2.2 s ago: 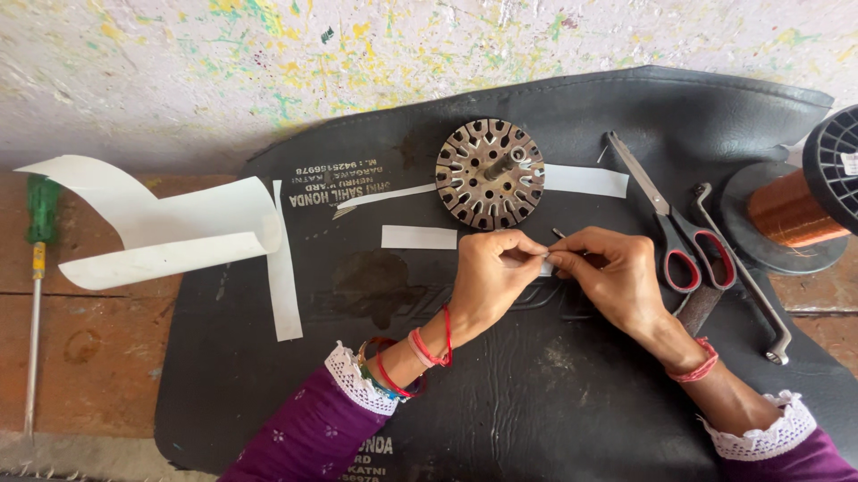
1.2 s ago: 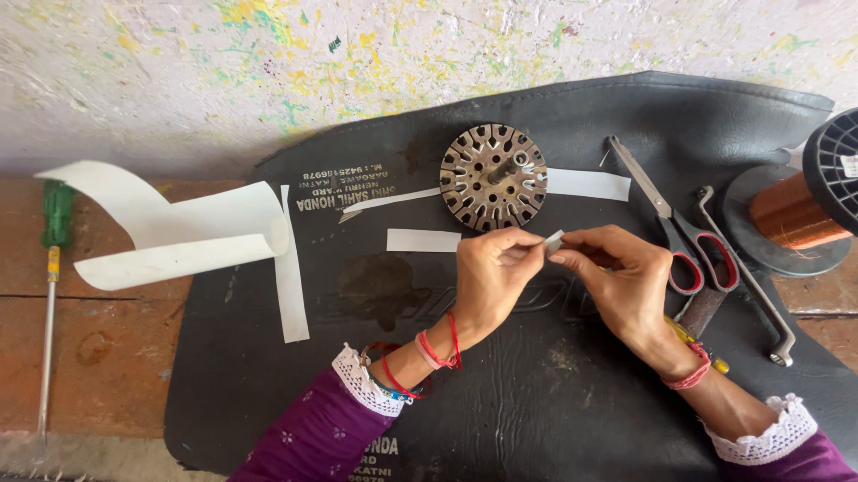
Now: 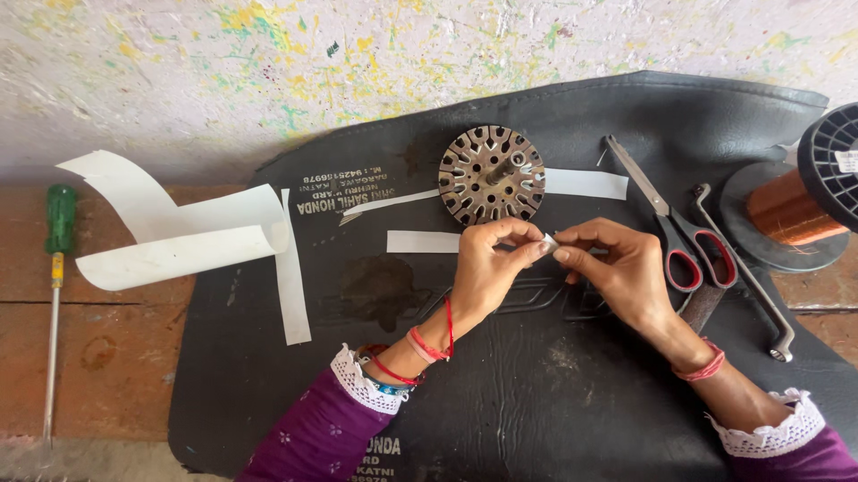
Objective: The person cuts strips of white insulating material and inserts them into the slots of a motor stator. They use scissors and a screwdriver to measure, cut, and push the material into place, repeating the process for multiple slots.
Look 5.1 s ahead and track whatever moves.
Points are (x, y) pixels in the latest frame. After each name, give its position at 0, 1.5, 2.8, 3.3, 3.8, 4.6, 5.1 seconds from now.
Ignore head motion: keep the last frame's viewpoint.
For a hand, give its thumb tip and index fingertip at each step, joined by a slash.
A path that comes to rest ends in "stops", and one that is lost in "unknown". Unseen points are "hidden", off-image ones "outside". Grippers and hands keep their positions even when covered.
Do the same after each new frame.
small white insulation paper piece: (550, 244) (522, 206) (530, 216) stops
scissors with black and red handles: (669, 220) (559, 268) stops
left hand: (543, 246)/(545, 240) (507, 211)/(510, 203) (514, 219)/(518, 213) stops
right hand: (563, 252)/(558, 239) (608, 319)/(550, 320) (592, 320)/(535, 327) (594, 328)/(537, 330) (585, 336)/(540, 327) (598, 330)/(544, 331) (596, 328)/(540, 330)

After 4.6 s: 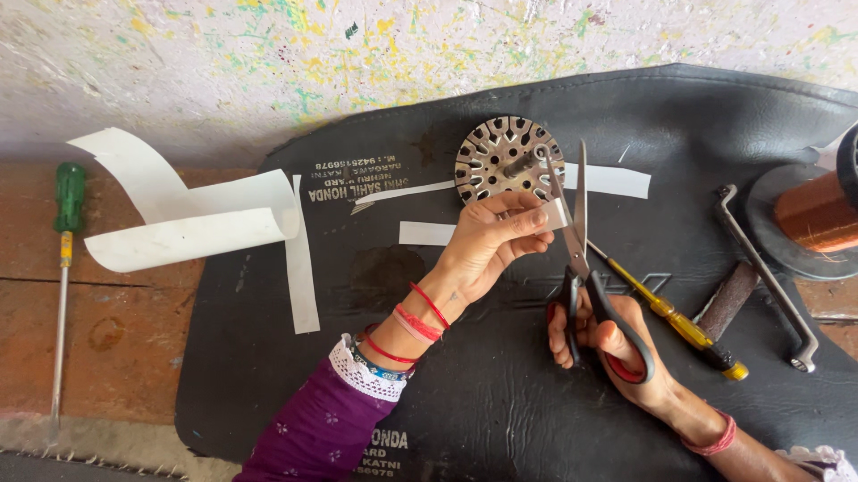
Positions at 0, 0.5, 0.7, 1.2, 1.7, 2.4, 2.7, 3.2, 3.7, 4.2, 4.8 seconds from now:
right hand: (619, 333)/(559, 331) (617, 330)/(555, 329) (617, 334)/(555, 330) (621, 335)/(555, 333) (622, 335)/(559, 334) (631, 342)/(568, 342) (620, 341)/(571, 346) (608, 343)/(572, 349) (595, 342)/(577, 358) (590, 340)/(581, 362) (575, 338)/(568, 350)

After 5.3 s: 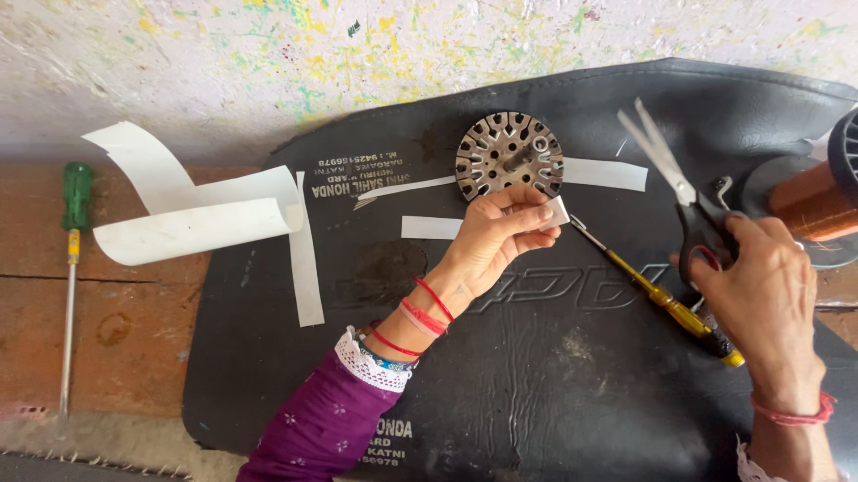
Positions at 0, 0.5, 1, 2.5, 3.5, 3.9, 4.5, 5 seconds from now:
small white insulation paper piece: (555, 213) (574, 235) (581, 242) (542, 254) (546, 260) stops
yellow-handled screwdriver: (657, 293) (657, 293) (657, 293) (668, 285) stops
left hand: (541, 211)/(546, 203) (566, 235)/(570, 224) (572, 245)/(575, 237) (553, 260)/(540, 225) (547, 267)/(545, 254) (550, 267)/(547, 255) (551, 265)/(546, 258) (550, 266)/(542, 259)
right hand: (688, 256)/(721, 237) (611, 243)/(618, 226) (589, 244)/(596, 234) (611, 240)/(608, 233) (591, 265)/(576, 251) (591, 266)/(574, 256) (589, 265)/(574, 258) (590, 254)/(580, 246)

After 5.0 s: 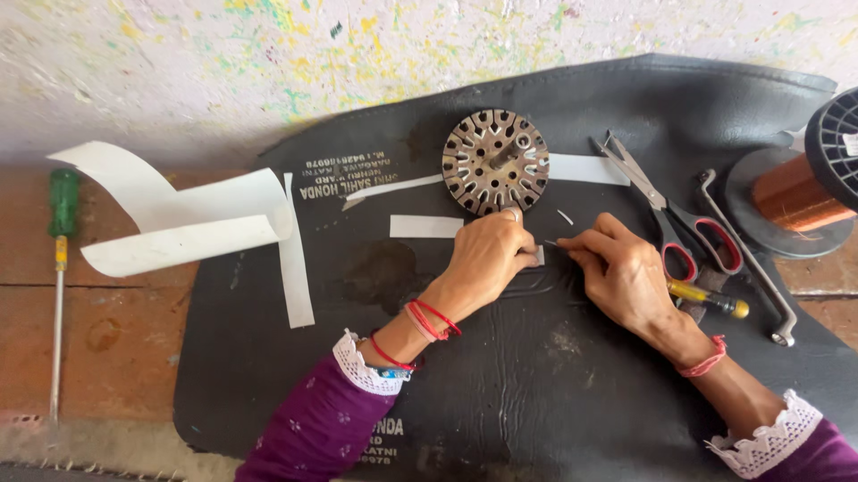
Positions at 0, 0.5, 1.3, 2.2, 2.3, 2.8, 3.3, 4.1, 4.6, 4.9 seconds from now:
small white insulation paper piece: (536, 254) (537, 256) (538, 257) (530, 255) (530, 259) (519, 256) (524, 247) stops
left hand: (537, 262)/(529, 255) (537, 262)/(529, 254) (537, 261)/(531, 254) (529, 257)/(542, 244) (528, 261)/(541, 249) (527, 236)/(501, 243) (526, 256)/(519, 238) (529, 258)/(527, 246) stops
right hand: (575, 249)/(565, 241) (574, 259)/(569, 258) (575, 268)/(565, 260) (580, 241)/(571, 229) (580, 240)/(571, 229) (580, 243)/(572, 232) (569, 255)/(556, 243) (567, 250)/(553, 242) (564, 253)/(554, 247) (568, 255)/(558, 251)

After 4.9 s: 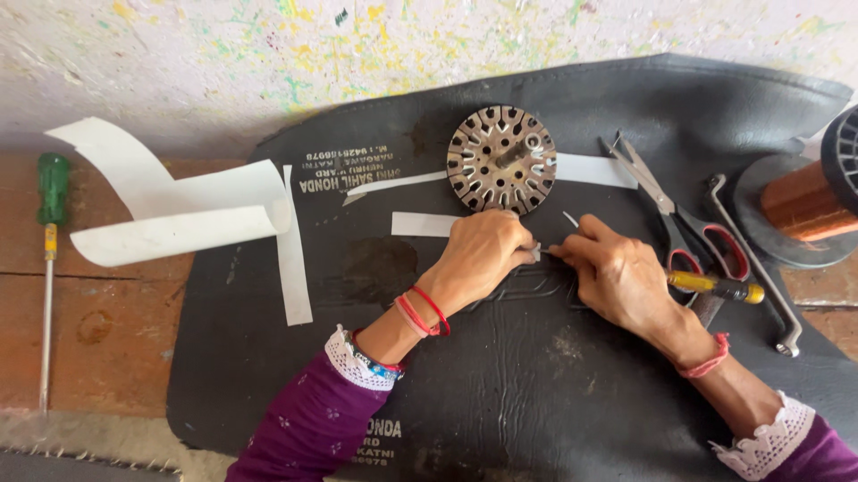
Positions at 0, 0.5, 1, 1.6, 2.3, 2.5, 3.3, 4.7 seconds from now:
small white insulation paper piece: (534, 252) (533, 250) (534, 249) (533, 252) (531, 253) (531, 254) (530, 253) (532, 222)
left hand: (535, 258)/(529, 250) (536, 256)/(528, 249) (535, 255)/(530, 244) (535, 256)/(529, 248) (611, 309)/(604, 302) unknown
right hand: (573, 257)/(563, 252) (577, 268)/(561, 260) (570, 261)/(562, 252) (571, 254)/(559, 247) (563, 243)/(550, 224) (570, 235)/(556, 228) (536, 270)/(541, 248) (548, 235)/(544, 214)

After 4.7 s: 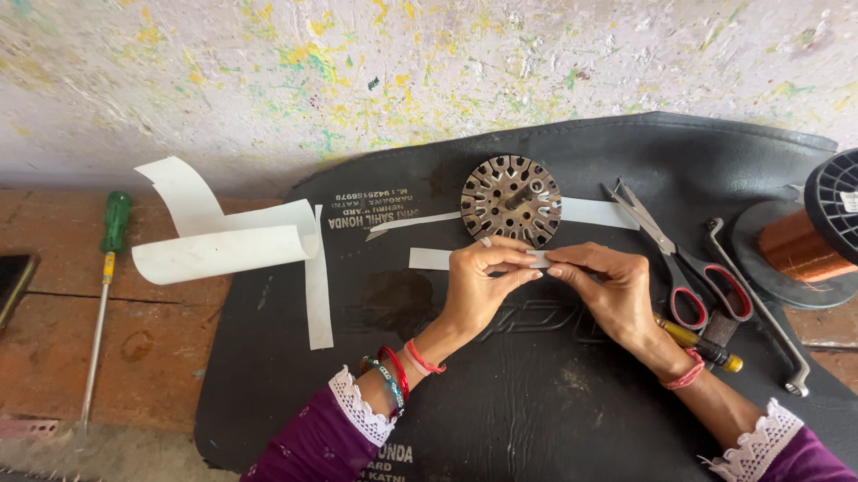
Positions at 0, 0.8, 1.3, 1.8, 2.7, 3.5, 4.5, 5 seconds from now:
small white insulation paper piece: (539, 260) (542, 266) (547, 268) (541, 265) (560, 251) (569, 245) (550, 205) (549, 203)
round slotted metal motor stator: (511, 204) (511, 204) (511, 204) (511, 204) (511, 204) (515, 208) (522, 224) (524, 227)
left hand: (535, 272)/(535, 258) (542, 275)/(540, 270) (540, 271)/(535, 265) (536, 273)/(524, 264) (485, 179)/(467, 154) (490, 160)/(492, 172) (529, 173)/(534, 184) (538, 180)/(536, 193)
right hand: (553, 272)/(550, 253) (556, 277)/(552, 267) (555, 274)/(562, 256) (549, 289)/(550, 252) (562, 268)/(561, 239) (573, 261)/(574, 234) (559, 210)/(557, 201) (559, 207)/(559, 206)

